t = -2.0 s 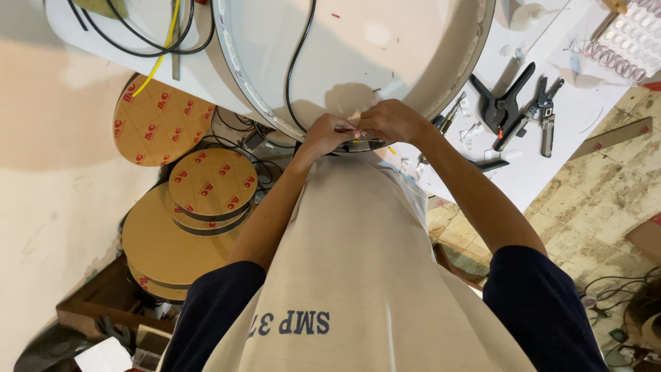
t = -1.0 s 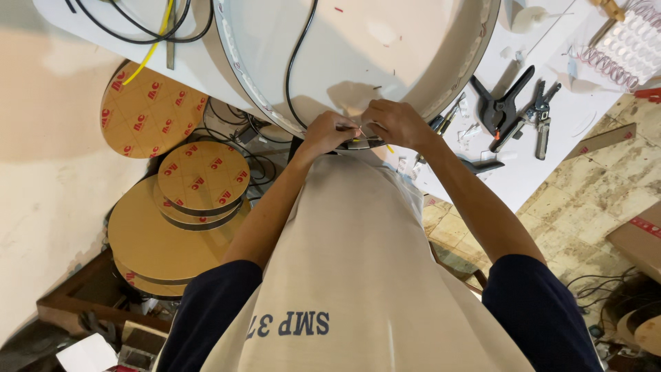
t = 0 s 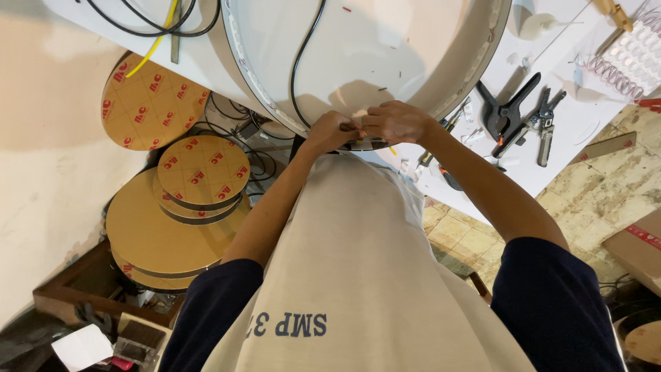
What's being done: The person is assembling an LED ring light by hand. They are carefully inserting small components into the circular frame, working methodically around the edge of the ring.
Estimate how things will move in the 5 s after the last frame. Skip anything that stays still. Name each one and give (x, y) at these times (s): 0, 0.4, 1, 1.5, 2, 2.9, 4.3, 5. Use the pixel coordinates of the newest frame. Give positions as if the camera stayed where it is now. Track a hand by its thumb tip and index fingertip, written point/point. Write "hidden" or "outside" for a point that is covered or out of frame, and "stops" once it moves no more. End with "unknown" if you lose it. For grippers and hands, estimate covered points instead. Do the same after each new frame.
thin wire ends with yellow sleeve: (358, 128) (363, 131) (360, 130) (362, 132) stops
right hand: (368, 135)/(368, 130) (367, 124)/(374, 133) (369, 135)/(372, 130) (369, 134)/(372, 129) (369, 135)/(371, 132) (381, 124)/(379, 123) (382, 124)/(381, 121) (379, 137)/(373, 136)

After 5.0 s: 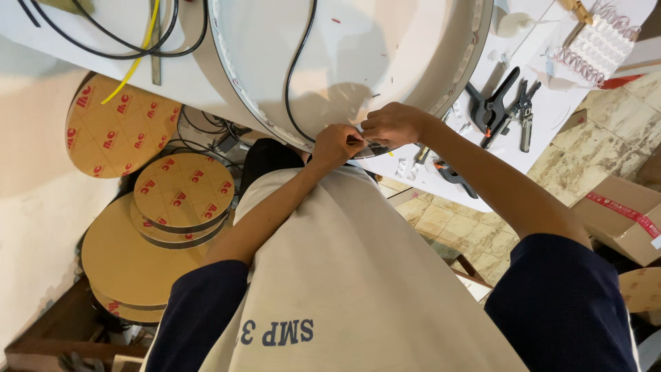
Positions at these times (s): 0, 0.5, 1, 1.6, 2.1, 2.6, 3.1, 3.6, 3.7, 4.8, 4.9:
right hand: (376, 137)/(371, 137) (371, 137)/(368, 138) (365, 138)/(370, 138) (368, 143)/(369, 139) (367, 143)/(371, 139) (374, 120)/(379, 123) (372, 140)/(374, 140) (369, 139)/(369, 139) (368, 134)/(367, 141) (368, 138)/(370, 137) (368, 139)/(369, 139)

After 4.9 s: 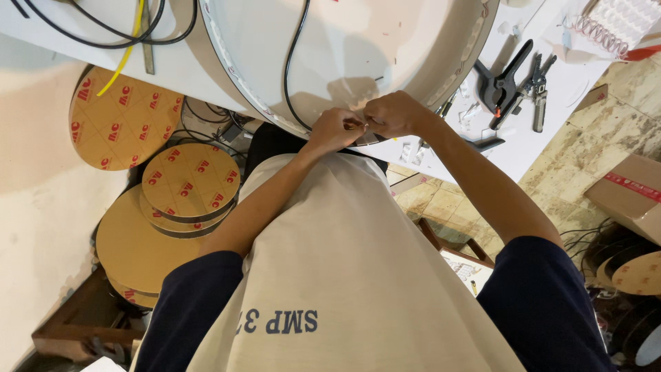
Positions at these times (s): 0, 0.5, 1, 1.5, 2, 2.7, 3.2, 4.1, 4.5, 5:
left hand: (368, 130)/(366, 124) (371, 131)/(365, 127) (365, 124)/(362, 122) (368, 128)/(362, 123) (366, 127)/(364, 124) (365, 126)/(365, 121) (362, 125)/(363, 122) (361, 128)/(361, 124) (366, 130)/(355, 114) (359, 126)/(359, 120)
right hand: (370, 123)/(370, 123) (365, 118)/(373, 127) (368, 119)/(368, 122) (367, 120)/(368, 120) (364, 120)/(367, 121) (369, 125)/(369, 122) (372, 106)/(379, 116) (365, 128)/(367, 124) (366, 124)/(365, 128) (361, 133)/(368, 128)

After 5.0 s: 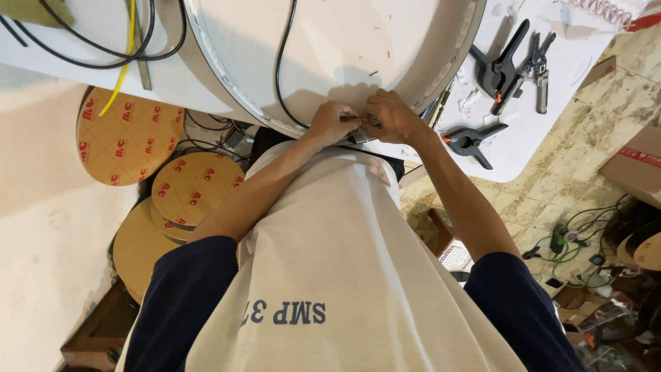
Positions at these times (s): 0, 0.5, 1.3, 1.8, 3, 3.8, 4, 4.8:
right hand: (364, 129)/(371, 123) (367, 116)/(368, 120) (366, 122)/(369, 119) stops

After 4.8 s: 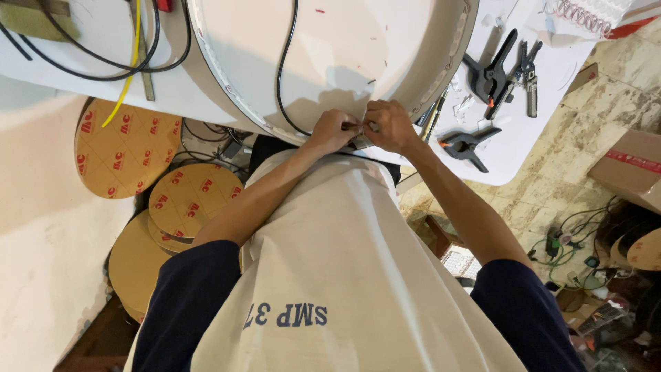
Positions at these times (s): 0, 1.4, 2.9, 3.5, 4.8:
left hand: (364, 129)/(361, 126) (351, 129)/(347, 126) (363, 120)/(357, 124) stops

